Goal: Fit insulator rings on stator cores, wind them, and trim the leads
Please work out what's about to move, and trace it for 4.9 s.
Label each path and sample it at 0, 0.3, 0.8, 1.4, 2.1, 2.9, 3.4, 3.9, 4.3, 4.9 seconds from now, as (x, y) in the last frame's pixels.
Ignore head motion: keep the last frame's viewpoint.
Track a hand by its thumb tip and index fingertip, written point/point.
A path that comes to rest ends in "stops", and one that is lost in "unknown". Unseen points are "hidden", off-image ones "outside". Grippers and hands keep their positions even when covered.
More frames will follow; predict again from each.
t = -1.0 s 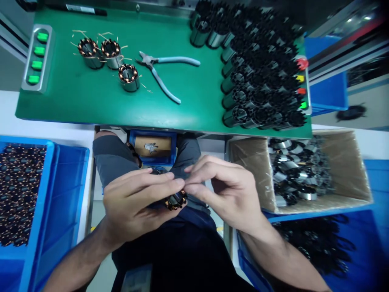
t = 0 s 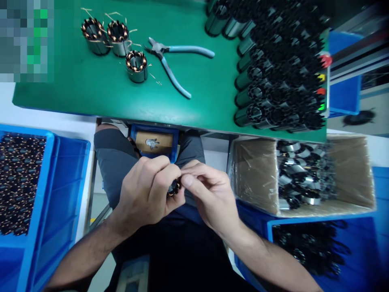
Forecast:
copper-wound stator: (174, 187) (177, 194) (183, 201) (184, 195) (178, 189) (69, 76) (69, 68) stops
copper-wound stator: (137, 67) (137, 67) (137, 67) (137, 67) (137, 67) (137, 67) (193, 172) (212, 163) (193, 169) (194, 183)
left hand: (182, 183)/(180, 174) (177, 176)/(185, 186) (189, 206)/(195, 195) (187, 200)/(192, 188) (182, 196)/(191, 198) (110, 87)/(73, 47) (180, 170)/(208, 127) (170, 174)/(174, 179) (180, 172)/(177, 173) (166, 169)/(164, 174)
right hand: (178, 180)/(179, 179) (188, 191)/(188, 193) (207, 210)/(205, 211) (205, 213)/(233, 217) (220, 216)/(214, 201) (176, 198)/(170, 189) (205, 186)/(197, 144) (218, 173)/(210, 142) (191, 183)/(190, 152) (191, 192)/(184, 165)

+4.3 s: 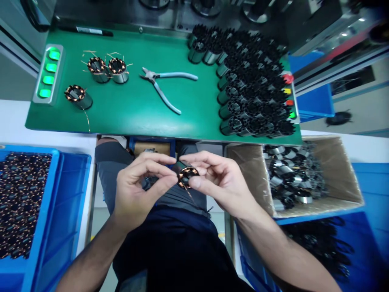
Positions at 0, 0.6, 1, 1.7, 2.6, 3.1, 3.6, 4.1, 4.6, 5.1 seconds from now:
copper-wound stator: (187, 177) (190, 189) (178, 199) (168, 190) (181, 194) (183, 207) (182, 207) (181, 202) (144, 174) (107, 104)
left hand: (175, 180)/(173, 181) (163, 178)/(162, 183) (184, 206)/(184, 184) (179, 188)/(175, 176) (186, 206)/(171, 180) (184, 210)/(188, 199) (182, 210)/(190, 203) (181, 205)/(188, 195) (145, 175)/(147, 170) (110, 130)/(98, 122)
right hand: (185, 188)/(182, 162) (185, 197)/(179, 173) (177, 205)/(181, 187) (183, 187)/(185, 185) (190, 196)/(197, 202) (211, 214)/(202, 200) (212, 231)/(224, 215) (209, 218)/(215, 206) (194, 169)/(196, 174) (124, 78)/(119, 73)

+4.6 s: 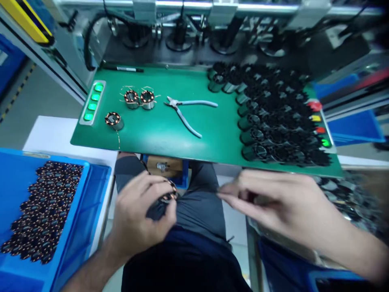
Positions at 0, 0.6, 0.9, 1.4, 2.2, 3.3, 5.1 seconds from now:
copper-wound stator: (168, 193) (139, 124) stops
copper-wound stator: (148, 100) (151, 97) (187, 199) (224, 225) (214, 214) (194, 223) (200, 239)
left hand: (170, 194)/(174, 191) (142, 150)/(135, 143) (195, 202)/(186, 183) (197, 226)/(210, 240) (186, 199)/(186, 207) (204, 221)/(198, 212) (210, 246)/(211, 234)
right hand: (221, 194)/(223, 200) (155, 105)/(151, 101) (195, 225)/(199, 200) (228, 231)/(205, 198) (215, 226)/(209, 189) (224, 206)/(224, 209) (238, 262)/(240, 236)

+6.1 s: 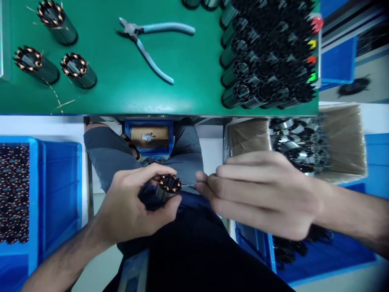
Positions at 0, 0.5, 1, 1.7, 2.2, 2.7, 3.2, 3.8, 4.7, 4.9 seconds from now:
copper-wound stator: (168, 187) (168, 181) (116, 85) (117, 82) stops
copper-wound stator: (58, 23) (58, 23) (58, 23) (98, 176) (171, 190) (190, 152) (173, 169) (173, 173) (155, 177) (149, 175)
left hand: (174, 193)/(177, 178) (171, 184)/(171, 171) (118, 94)/(110, 80) (118, 189)/(100, 145) (169, 205)/(162, 170) (149, 181)/(154, 184) (148, 166)/(148, 172) (159, 187)/(142, 166) (174, 176)/(154, 163) (174, 175)/(148, 162)
right hand: (193, 198)/(216, 203) (193, 179)/(209, 191) (130, 67)/(118, 65) (95, 167)/(113, 168) (177, 196)/(159, 163) (190, 164)/(174, 139) (170, 180)/(162, 152) (171, 183)/(166, 144) (173, 173)/(177, 176) (175, 173)/(179, 166)

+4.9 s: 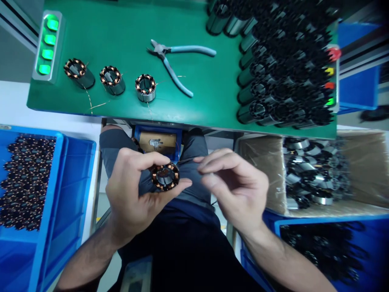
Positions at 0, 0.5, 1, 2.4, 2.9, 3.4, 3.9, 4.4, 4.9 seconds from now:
copper-wound stator: (165, 176) (167, 178) (162, 180) (180, 188) (177, 190) (132, 193) (98, 188) (132, 178) (128, 168)
blue-handled wire cutters: (176, 59) (176, 59) (176, 59) (176, 59) (176, 59) (164, 62) (187, 167) (170, 185) (162, 167)
left hand: (189, 178)/(168, 163) (182, 175)/(174, 164) (175, 172)/(179, 175) (178, 192)/(187, 189) (175, 194)/(185, 197) (140, 191)/(139, 200) (128, 181)/(114, 189) (151, 176)/(143, 183) (142, 167)/(136, 171)
right hand: (191, 177)/(196, 171) (182, 174)/(182, 167) (179, 179)/(181, 182) (187, 202)/(200, 205) (187, 205)/(198, 206) (174, 100)/(173, 48) (180, 163)/(158, 144) (174, 193)/(149, 170) (165, 176)/(150, 163)

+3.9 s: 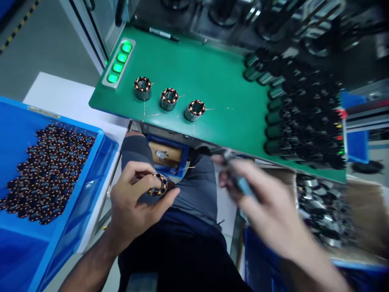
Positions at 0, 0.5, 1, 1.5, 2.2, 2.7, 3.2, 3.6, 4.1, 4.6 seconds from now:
copper-wound stator: (143, 88) (143, 88) (143, 88) (143, 88) (143, 88) (143, 88) (143, 88) (143, 88) (171, 154) (178, 176)
copper-wound stator: (157, 185) (178, 185) (163, 173) (188, 167) (176, 164) (17, 252) (49, 240) hidden hidden hidden
blue-handled wire cutters: (239, 182) (207, 195) (190, 178) (204, 180) (196, 181) (179, 181) (169, 182) (177, 181) (208, 190) (205, 187)
left hand: (171, 185)/(162, 189) (189, 184)/(184, 189) (174, 174)/(167, 177) (192, 170)/(190, 171) (182, 164)/(181, 168) (29, 247)/(31, 249) (54, 241)/(52, 235) (123, 121)/(115, 101) (174, 151)/(171, 153) (189, 177)/(181, 180)
right hand: (226, 177)/(210, 157) (202, 205)/(188, 178) (189, 187)/(176, 172) (197, 185)/(198, 160) (189, 186)/(184, 165) unknown

